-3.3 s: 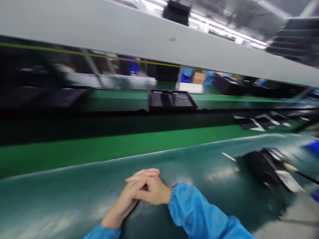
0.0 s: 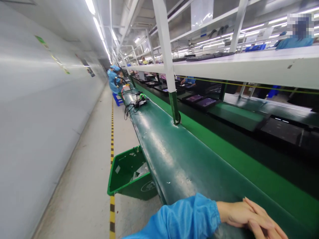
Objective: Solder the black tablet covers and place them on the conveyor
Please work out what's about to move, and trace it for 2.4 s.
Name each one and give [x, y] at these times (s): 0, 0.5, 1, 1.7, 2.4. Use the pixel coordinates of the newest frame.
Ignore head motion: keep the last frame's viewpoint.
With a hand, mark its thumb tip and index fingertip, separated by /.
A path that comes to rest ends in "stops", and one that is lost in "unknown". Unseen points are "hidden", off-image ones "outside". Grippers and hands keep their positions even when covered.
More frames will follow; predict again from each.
left hand: [275, 230]/outside [279, 216]/[287, 229] [283, 217]/[287, 227] [279, 214]/[284, 224] [278, 224]/[287, 234]
right hand: [248, 214]/[246, 199] [250, 205]/[246, 189] [247, 204]/[248, 188] [245, 203]/[247, 187] [250, 212]/[245, 197]

